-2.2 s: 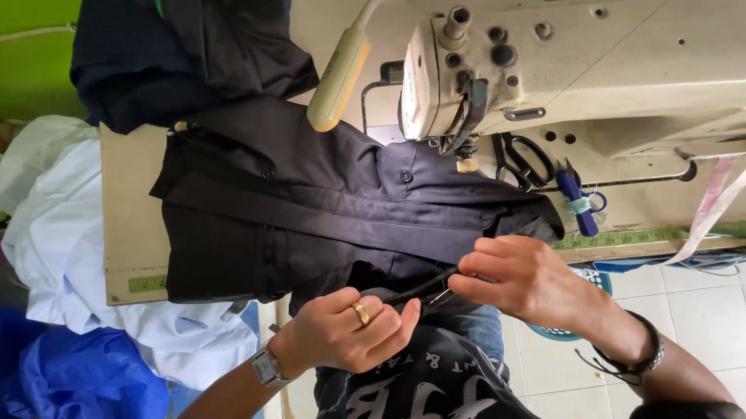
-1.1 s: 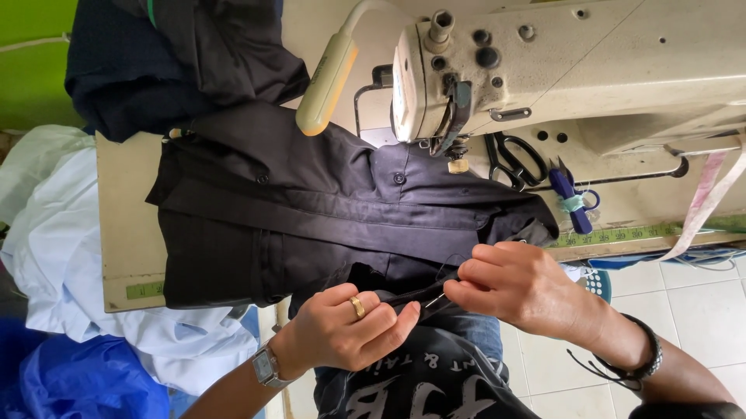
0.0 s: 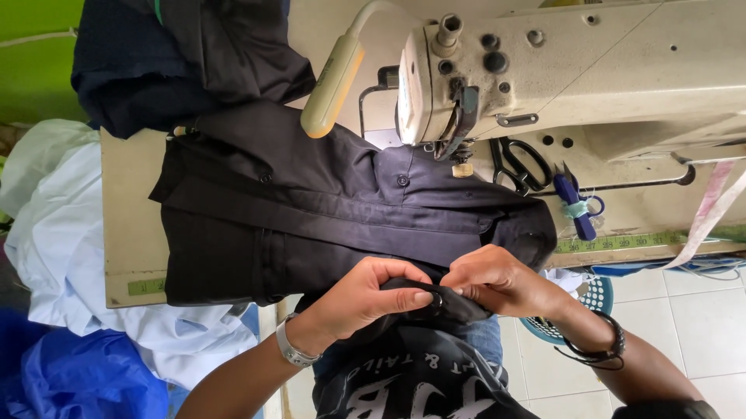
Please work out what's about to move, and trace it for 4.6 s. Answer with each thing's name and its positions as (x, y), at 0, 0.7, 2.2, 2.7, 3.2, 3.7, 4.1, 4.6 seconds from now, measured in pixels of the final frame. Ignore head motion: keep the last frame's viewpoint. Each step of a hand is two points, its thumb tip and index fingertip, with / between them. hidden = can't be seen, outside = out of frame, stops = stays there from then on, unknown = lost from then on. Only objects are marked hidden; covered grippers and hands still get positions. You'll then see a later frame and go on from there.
threaded hand sewing needle: (441, 298) hidden (457, 289) (443, 275) (428, 265) (415, 258) (412, 257) (417, 293)
left hand: (431, 300)/(436, 292) (433, 300)/(442, 302) (448, 287)/(451, 290) (433, 251)/(432, 255) (405, 236)/(407, 234) (394, 246)/(399, 241) (398, 255)/(402, 256) (402, 284)/(409, 288)
right hand: (452, 286)/(438, 299) (454, 291)/(445, 298) (466, 297)/(460, 285) (445, 266)/(440, 253) (645, 238)/(646, 229) (435, 265)/(425, 262) (431, 273)/(422, 273) (443, 286)/(440, 271)

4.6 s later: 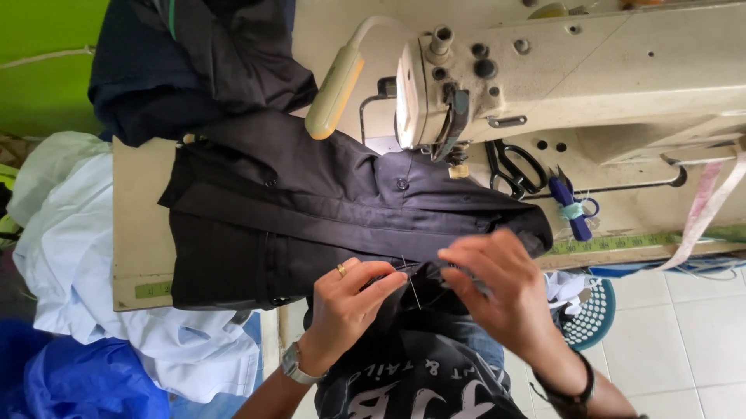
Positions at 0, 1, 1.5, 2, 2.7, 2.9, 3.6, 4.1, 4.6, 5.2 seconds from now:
left hand: (397, 274)/(404, 278) (377, 260)/(383, 256) (310, 224)/(316, 231) (409, 260)/(417, 227) (342, 216)/(355, 224) (354, 224)/(365, 229) (354, 247)/(367, 233) (390, 277)/(395, 269) (391, 257)/(388, 257) (382, 253)/(374, 266)
right hand: (437, 276)/(434, 262) (462, 247)/(463, 255) (483, 238)/(474, 236) (431, 211)/(419, 213) (373, 241)/(370, 229) (378, 242)/(376, 233) (439, 223)/(433, 223) (430, 200)/(429, 204) (446, 204)/(439, 204) (567, 206)/(560, 200)

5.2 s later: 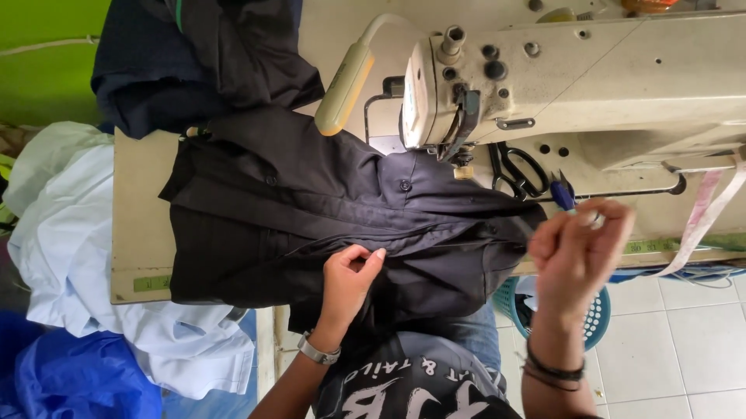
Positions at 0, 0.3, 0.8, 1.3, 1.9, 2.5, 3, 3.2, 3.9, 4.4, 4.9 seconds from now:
threaded hand sewing needle: hidden hidden (384, 265) (374, 246) hidden hidden hidden hidden hidden hidden hidden
blue thread snips: (563, 196) (563, 196) (563, 196) (563, 196) (563, 196) (563, 196) (563, 196) (563, 196) (571, 198) (576, 200) (579, 196)
left hand: (384, 255)/(376, 267) (381, 267)/(384, 282) (366, 218)/(367, 235) (356, 233)/(366, 234) (373, 264)/(376, 265) (393, 267)/(389, 262) (403, 268)/(383, 283) (401, 268)/(386, 280) (408, 254)/(390, 259) (383, 257)/(396, 279) (400, 242)/(391, 238)
right hand: (573, 212)/(566, 207) (521, 210)/(509, 205) (400, 251)/(397, 256) (381, 243)/(377, 239) (441, 206)/(438, 205) (449, 200)/(447, 197) (445, 206)/(441, 205) (446, 205)/(441, 205) (553, 182)/(544, 183) (554, 180)/(555, 166) (555, 205)/(583, 195)

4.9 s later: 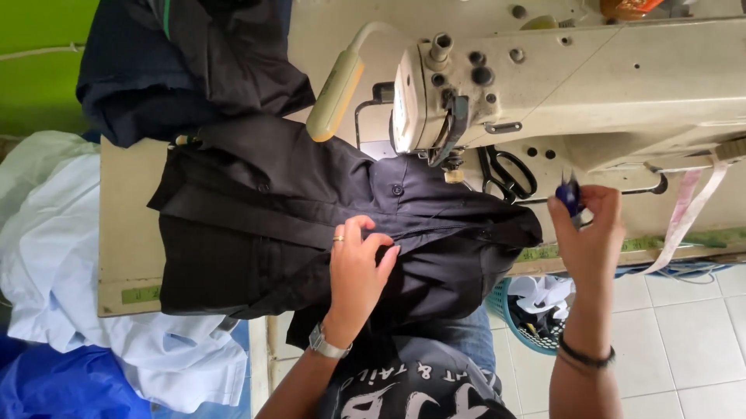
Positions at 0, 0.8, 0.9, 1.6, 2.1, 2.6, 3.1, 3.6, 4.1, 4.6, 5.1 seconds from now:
threaded hand sewing needle: hidden hidden hidden hidden hidden (443, 214) (443, 214) (443, 214) (443, 214) (443, 214) (414, 282)
blue thread snips: (570, 198) (400, 266) (399, 265) (571, 210) stops
left hand: (396, 247)/(387, 243) (371, 236)/(369, 236) (371, 237)/(369, 236) (421, 233)/(417, 241) (460, 264)/(463, 254) (437, 237)/(439, 248) (439, 241)/(442, 250) (452, 250)/(454, 261) (435, 240)/(438, 255) (414, 267)/(417, 284) (447, 314)/(436, 326)
right hand: (547, 208)/(573, 197) (384, 268)/(395, 248) (383, 267)/(395, 247) (493, 243)/(496, 232) (477, 256)/(475, 265) (496, 245)/(490, 239) (456, 253)/(461, 235) (473, 240)/(463, 244) (441, 267)/(453, 270) (472, 316)/(483, 300) (457, 306)/(443, 308)

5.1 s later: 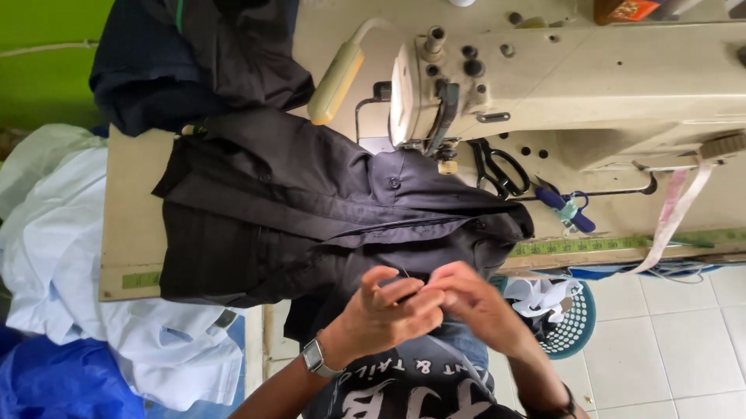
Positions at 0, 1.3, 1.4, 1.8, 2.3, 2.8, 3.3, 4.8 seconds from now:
threaded hand sewing needle: (407, 275) hidden hidden hidden hidden (353, 210) (344, 212) (344, 220)
left hand: (436, 299)/(426, 310) (316, 222)/(318, 222) (323, 225)/(323, 221) (341, 221)/(333, 225) (342, 223)/(340, 223) (335, 222)/(332, 232) (329, 226)/(332, 234) (333, 227)/(335, 224)
right hand: (447, 293)/(434, 296) (529, 152)/(528, 150) (527, 150)/(526, 155) (524, 158)/(527, 150) (454, 228)/(458, 223) (354, 225)/(353, 224) (345, 227)/(344, 226) (348, 229)/(346, 226)

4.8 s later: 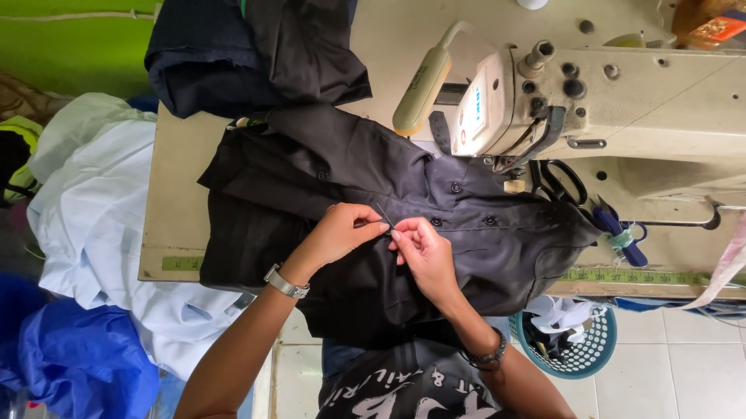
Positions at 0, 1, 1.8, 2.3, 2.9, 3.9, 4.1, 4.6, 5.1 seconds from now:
threaded hand sewing needle: (386, 219) (396, 213) (395, 213) (380, 229) hidden (415, 248) (407, 251) (408, 250) hidden
left hand: (384, 230)/(385, 225) (375, 223)/(376, 222) (376, 222)/(379, 223) (380, 223)/(383, 223) (380, 215)/(382, 214) (395, 252)/(400, 249) (390, 249)/(395, 244) (397, 251)/(400, 246) (387, 238)/(386, 235)
right hand: (398, 233)/(396, 229) (409, 199)/(411, 208) (408, 202)/(414, 210) (395, 212)/(397, 223) (427, 222)/(411, 229) (429, 251)/(422, 251) (422, 252)/(414, 252) (421, 251)/(411, 251) (500, 223)/(483, 230)

